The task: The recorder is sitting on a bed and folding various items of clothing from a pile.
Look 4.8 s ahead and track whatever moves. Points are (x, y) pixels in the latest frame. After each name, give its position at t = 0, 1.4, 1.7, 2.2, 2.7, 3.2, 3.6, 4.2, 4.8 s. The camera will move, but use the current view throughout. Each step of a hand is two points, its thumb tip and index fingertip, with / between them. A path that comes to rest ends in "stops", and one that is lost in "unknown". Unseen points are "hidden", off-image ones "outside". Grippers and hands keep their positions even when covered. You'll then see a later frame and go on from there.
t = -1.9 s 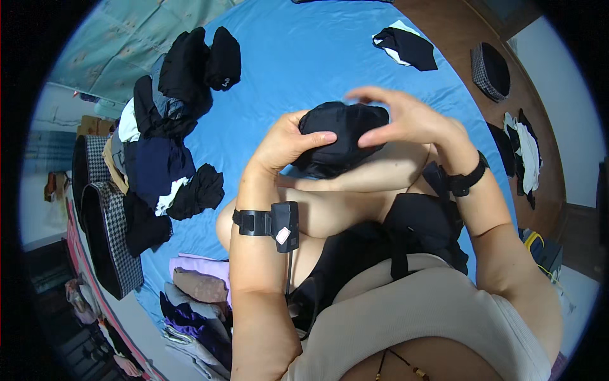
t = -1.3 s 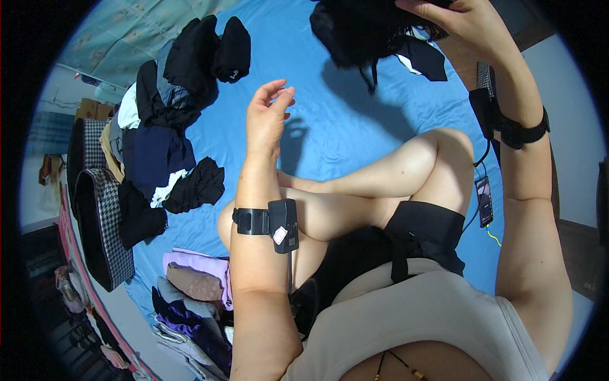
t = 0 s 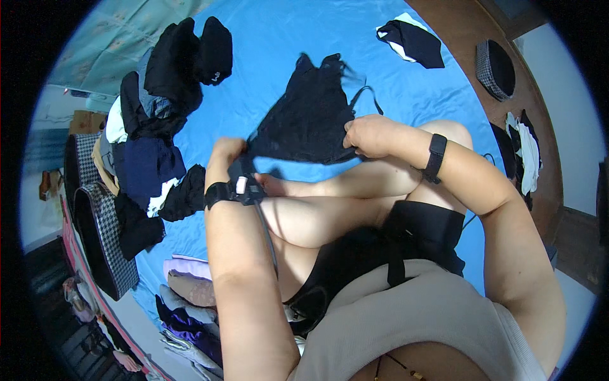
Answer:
black lace camisole: (306, 119) (309, 112) (318, 106) (283, 116) (297, 109) (300, 114) (300, 105) (347, 103) (311, 11)
left hand: (241, 144)/(237, 147) (231, 124)/(232, 132) (221, 103)/(233, 108) (211, 99)/(211, 102) (285, 123)/(282, 112) (259, 127)/(252, 120) (260, 108)/(261, 103) (258, 147)/(319, 66) (227, 33)/(221, 24)
right hand: (361, 147)/(350, 149) (368, 50)/(368, 46) (359, 23)/(355, 18) (331, 91)/(326, 82) (331, 153)/(312, 131) (305, 180)/(315, 154) (287, 159)/(293, 140) (385, 53)/(355, 36) outside

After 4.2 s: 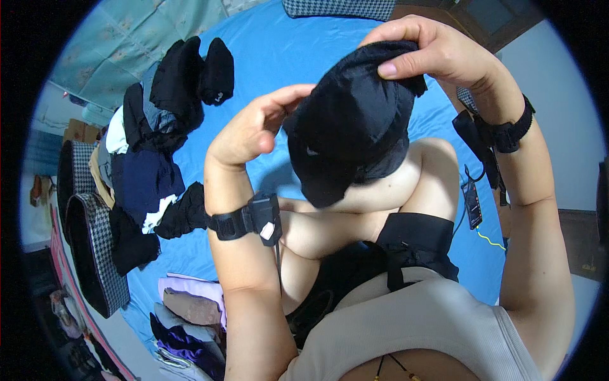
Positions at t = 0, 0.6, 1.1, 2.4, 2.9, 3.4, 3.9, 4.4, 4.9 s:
black lace camisole: (352, 119) (317, 39) (304, 122) (304, 136) (303, 132) (300, 135) (334, 127) (338, 127) (337, 106)
left hand: (280, 153)/(324, 88) (241, 53)/(235, 44) (261, 164)/(259, 153) (267, 135)/(258, 131) (249, 148)/(242, 136) (259, 141)/(243, 148) (326, 124)/(321, 114) (331, 130)/(329, 145) (342, 115)/(331, 115)
right hand: (383, 77)/(358, 63) outside (367, 127)/(358, 123) (328, 177)/(308, 157) (323, 150)/(316, 148) (297, 142)/(302, 125) (327, 116)/(312, 127) (355, 121)/(335, 122) (360, 95)/(340, 103)

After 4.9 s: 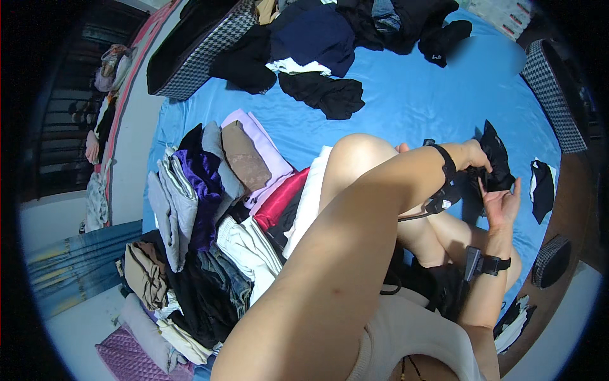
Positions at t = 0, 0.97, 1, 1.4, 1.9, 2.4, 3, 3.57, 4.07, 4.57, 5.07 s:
black lace camisole: (493, 162) (107, 180) (101, 183) (178, 207) (136, 311) (128, 309) hidden hidden hidden hidden hidden
black tights: (325, 94) (325, 94) (325, 94) (325, 94) (325, 94) (325, 94) (325, 94) (321, 93) (377, 61) (504, 22) (477, 198)
left hand: (491, 171)/(482, 161) (80, 211)/(85, 185) (76, 222)/(80, 198) (155, 223)/(152, 207) (139, 327)/(136, 321) (131, 319)/(135, 320) (83, 276)/(79, 267) (304, 92)/(312, 70) (271, 113)/(272, 110) (433, 22)/(426, 11) (469, 174)/(465, 180)
right hand: (516, 177)/(500, 164) (491, 180)/(482, 176) (490, 180)/(482, 176) (481, 176)/(473, 174) (458, 207)/(456, 216) (462, 215)/(463, 221) (459, 216)/(468, 223) (457, 199)/(443, 198) (463, 204)/(444, 194) (490, 218)/(473, 201) (490, 212)/(478, 199)

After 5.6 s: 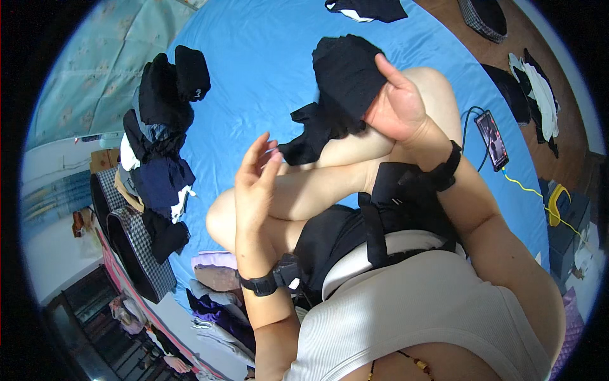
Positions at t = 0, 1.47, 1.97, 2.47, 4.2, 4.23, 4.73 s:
black tights: (341, 90) (367, 115) (442, 139) (364, 87) (281, 112) (283, 115) (373, 92)
left hand: (278, 153)/(268, 135) (375, 136)/(375, 111) (399, 182)/(398, 163) (231, 152)/(227, 141) (166, 220)/(170, 220) (174, 207)/(175, 206) (389, 142)/(379, 106)
right hand: (379, 54)/(338, 53) (398, 140)/(373, 123) (574, 102)/(556, 70) unknown

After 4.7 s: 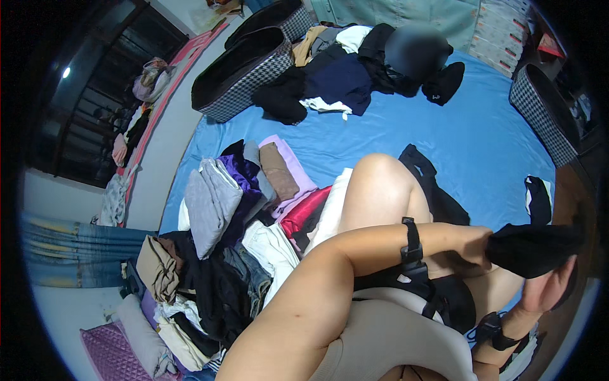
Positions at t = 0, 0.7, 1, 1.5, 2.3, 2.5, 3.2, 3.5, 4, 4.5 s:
black tights: (495, 243) (468, 135) (351, 63) (156, 125) (205, 161) (205, 161) (205, 161) (205, 161) hidden hidden
black jogger pants with small logo: (444, 83) (444, 83) (444, 83) (444, 83) (444, 83) (444, 83) (437, 80) (454, 100) (466, 136) (483, 163)
left hand: (483, 272)/(497, 253) (436, 78)/(443, 88) (293, 0)/(305, 0) (118, 123)/(123, 119) (167, 94)/(178, 90) (285, 33)/(304, 34) (427, 93)/(415, 74) (435, 118)/(438, 105) (456, 157)/(447, 134) (459, 216)/(463, 213)
right hand: (570, 261)/(569, 231) (514, 238)/(508, 231) (520, 241)/(514, 232) (521, 238)/(516, 228) (522, 236)/(516, 227) (526, 228)/(523, 217) (503, 203)/(496, 198) (500, 201)/(493, 196) (497, 196)/(492, 191) (512, 208)/(512, 206)

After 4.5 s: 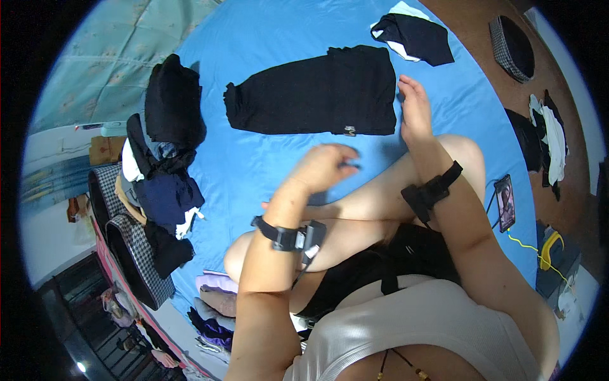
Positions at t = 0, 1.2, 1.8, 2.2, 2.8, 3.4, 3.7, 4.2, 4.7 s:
black jogger pants with small logo: (314, 93) (310, 100) (298, 141) (304, 151) (387, 139) (438, 152) (441, 182) (468, 230) (469, 205)
left hand: (352, 172)/(353, 161) (375, 146)/(360, 119) (404, 178)/(411, 158) (359, 130)/(374, 115) (313, 110)/(316, 86) (416, 309)/(438, 292) (409, 251)/(418, 243) (320, 156)/(318, 135) (298, 129)/(292, 103)
right hand: (398, 82)/(397, 76) (369, 110)/(384, 100) (389, 145)/(387, 132) (386, 197)/(379, 193) (522, 104)/(515, 123) (574, 137)/(565, 129) (591, 185)/(589, 174) unknown

